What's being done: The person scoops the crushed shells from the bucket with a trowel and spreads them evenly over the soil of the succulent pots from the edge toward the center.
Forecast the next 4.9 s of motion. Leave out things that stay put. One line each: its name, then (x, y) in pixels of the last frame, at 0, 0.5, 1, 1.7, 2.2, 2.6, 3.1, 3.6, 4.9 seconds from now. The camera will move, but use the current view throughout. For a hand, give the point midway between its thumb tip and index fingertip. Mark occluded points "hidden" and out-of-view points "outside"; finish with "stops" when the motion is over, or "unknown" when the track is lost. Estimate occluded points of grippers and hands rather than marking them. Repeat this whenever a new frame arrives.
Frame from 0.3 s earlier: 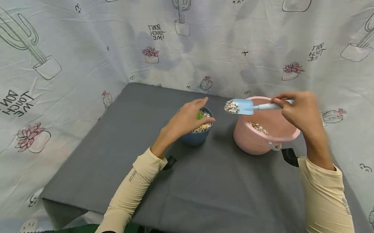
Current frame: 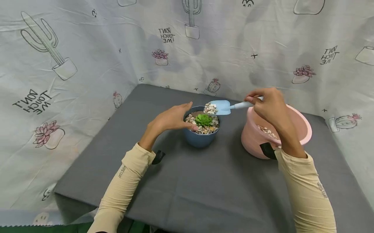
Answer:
light blue plastic trowel: (230, 107) (212, 106) (211, 101) (288, 109) (286, 130) (276, 133) (279, 124) (291, 119) (227, 108)
left hand: (194, 114) (193, 118) (193, 118) (207, 114) (262, 122) (259, 131) (263, 125) (261, 125) (190, 118)
right hand: (246, 99) (221, 97) (219, 93) (303, 100) (292, 129) (284, 127) (296, 116) (314, 112) (243, 97)

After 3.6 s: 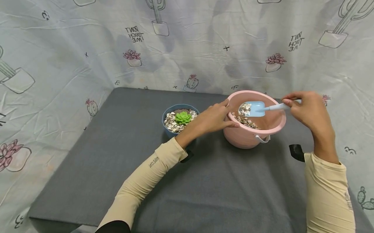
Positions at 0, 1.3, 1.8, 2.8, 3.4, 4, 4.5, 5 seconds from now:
light blue plastic trowel: (264, 109) (200, 105) (186, 101) (215, 89) (261, 120) (250, 123) (260, 112) (265, 102)
left hand: (236, 118) (167, 118) (167, 120) (167, 132) (211, 111) (234, 124) (232, 124) (226, 117)
right hand: (284, 100) (215, 93) (194, 91) (229, 79) (266, 111) (260, 113) (279, 103) (287, 92)

